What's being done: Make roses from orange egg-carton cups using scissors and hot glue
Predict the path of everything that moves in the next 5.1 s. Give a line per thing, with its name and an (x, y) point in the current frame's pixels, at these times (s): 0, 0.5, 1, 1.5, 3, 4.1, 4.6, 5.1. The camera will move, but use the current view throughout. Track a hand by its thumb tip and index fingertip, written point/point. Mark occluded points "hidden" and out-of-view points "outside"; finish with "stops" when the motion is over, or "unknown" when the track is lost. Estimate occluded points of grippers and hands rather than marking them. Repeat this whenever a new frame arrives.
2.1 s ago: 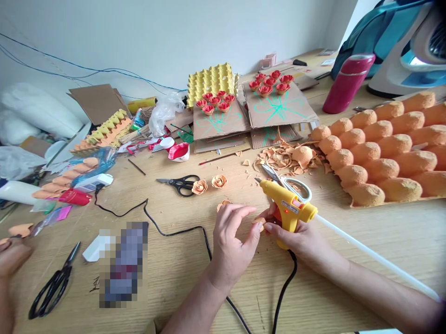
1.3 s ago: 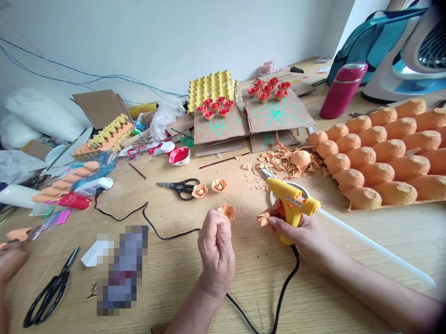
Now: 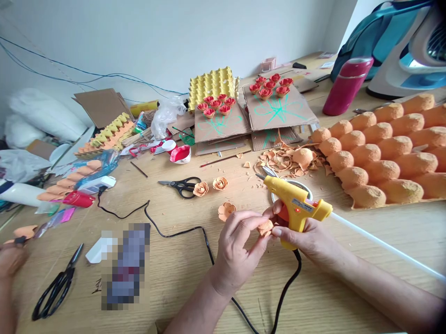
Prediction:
yellow hot glue gun: (297, 205) (300, 206) (303, 197) (299, 197) (286, 205) (297, 200) (297, 204) (293, 200)
left hand: (266, 232)/(268, 222) (261, 234)/(264, 234) (262, 236)/(266, 233) (262, 233)/(267, 229) (267, 237)/(270, 235) (257, 229)/(262, 225) (256, 226)/(261, 229) (241, 218)/(243, 222)
right hand: (271, 228)/(272, 219) (270, 225)/(273, 222) (275, 212)/(285, 214) (274, 212)/(281, 213) (271, 232)/(270, 217) (270, 224)/(274, 215) (266, 225)/(276, 214) (267, 220)/(273, 212)

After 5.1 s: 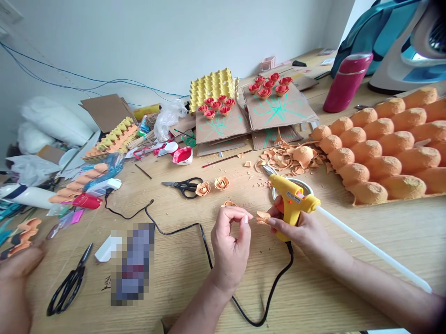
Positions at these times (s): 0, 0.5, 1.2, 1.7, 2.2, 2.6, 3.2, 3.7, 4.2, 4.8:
yellow hot glue gun: (293, 198) (289, 198) (292, 197) (292, 197) (285, 201) (285, 204) (285, 203) (290, 199) (294, 200) (300, 192)
orange egg-carton rosebud: (263, 218) (262, 222) (264, 219) (267, 221) (265, 230) (265, 234) (264, 230) (265, 226) (259, 222) (241, 212)
left hand: (242, 216)/(244, 220) (244, 216)/(248, 222) (204, 212)/(211, 219) (247, 216)/(252, 218) (274, 233)/(271, 227) (273, 233)/(272, 234) (273, 233)/(272, 227) (266, 228)/(267, 218) (259, 224)/(260, 214) (242, 216)/(243, 206)
right hand: (267, 217)/(273, 209) (266, 220)/(271, 212) (269, 217)/(273, 209) (274, 219)/(274, 209) (272, 225)/(269, 216) (272, 227)/(270, 217) (271, 225)/(269, 215) (272, 217)/(271, 210) (278, 213)/(275, 208) (285, 203)/(283, 203)

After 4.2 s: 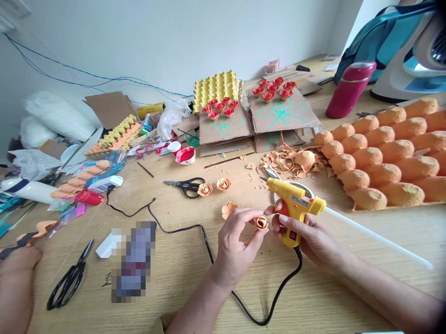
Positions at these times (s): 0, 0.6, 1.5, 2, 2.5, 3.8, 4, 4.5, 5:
yellow hot glue gun: (296, 202) (302, 195) (292, 175) (296, 173) (302, 177) (276, 203) (282, 212) (277, 216) (273, 215)
orange egg-carton rosebud: (261, 223) (243, 213) (215, 237) (215, 234) (215, 232) (219, 203) stops
left hand: (261, 225)/(262, 215) (244, 216)/(245, 207) (214, 241)/(214, 231) unknown
right hand: (280, 215)/(276, 210) (287, 205)/(284, 206) (279, 182)/(279, 183) (293, 180)/(289, 186) (296, 186)/(290, 191) (261, 211)/(265, 225) (267, 228)/(284, 244) (262, 229)/(263, 239) (256, 222)/(259, 240)

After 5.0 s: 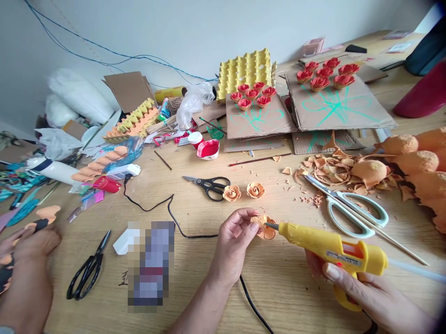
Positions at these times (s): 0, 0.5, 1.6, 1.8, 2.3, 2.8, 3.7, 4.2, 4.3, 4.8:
right hand: (324, 263)/(311, 276) (323, 268)/(311, 276) (316, 273)/(308, 277) (316, 273)/(311, 279) (318, 268)/(311, 272) (314, 274)/(312, 282) (317, 272)/(308, 277) stops

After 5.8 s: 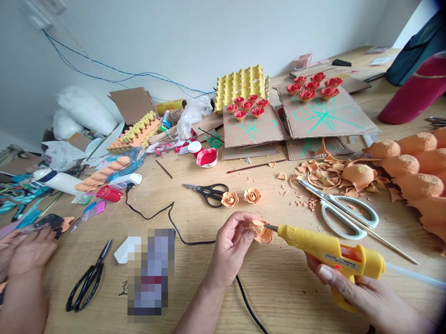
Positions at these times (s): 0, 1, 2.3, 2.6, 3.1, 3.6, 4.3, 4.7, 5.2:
right hand: (313, 266)/(312, 280) (316, 269)/(309, 279) (313, 265)/(297, 266) (314, 267)/(300, 273) (318, 269)/(307, 274) (312, 270)/(301, 264) (312, 270)/(308, 273) (312, 272)/(309, 272) (311, 271)/(305, 266)

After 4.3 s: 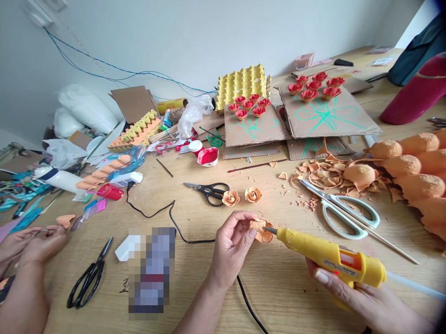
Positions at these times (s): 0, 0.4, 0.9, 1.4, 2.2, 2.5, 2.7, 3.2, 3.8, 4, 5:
yellow hot glue gun: (338, 260) (338, 261) (340, 257) (340, 258) (337, 258) (333, 259) (339, 250) (340, 207) (391, 213) (384, 220) (214, 191)
orange egg-carton rosebud: (258, 225) (257, 225) (258, 226) (258, 227) (256, 227) (252, 224) (249, 221) (228, 209) (234, 212) (235, 212) (148, 209)
left hand: (256, 230)/(255, 220) (256, 229)/(255, 219) (256, 229)/(256, 220) (254, 228)/(255, 220) (252, 226)/(255, 219) (249, 224)/(250, 216) (245, 222)/(246, 213) (224, 214)/(225, 206) (230, 217)/(231, 207) (232, 218)/(231, 206) (144, 217)/(146, 209)
right hand: (313, 269)/(309, 272) (313, 270)/(310, 271) (312, 269)/(306, 265) (313, 266)/(306, 268) (309, 266)/(307, 273) (311, 274)/(305, 278) (317, 263)/(316, 281) (326, 220)/(321, 222) (392, 221)/(380, 226) (386, 232)/(383, 240) (218, 199)/(234, 207)

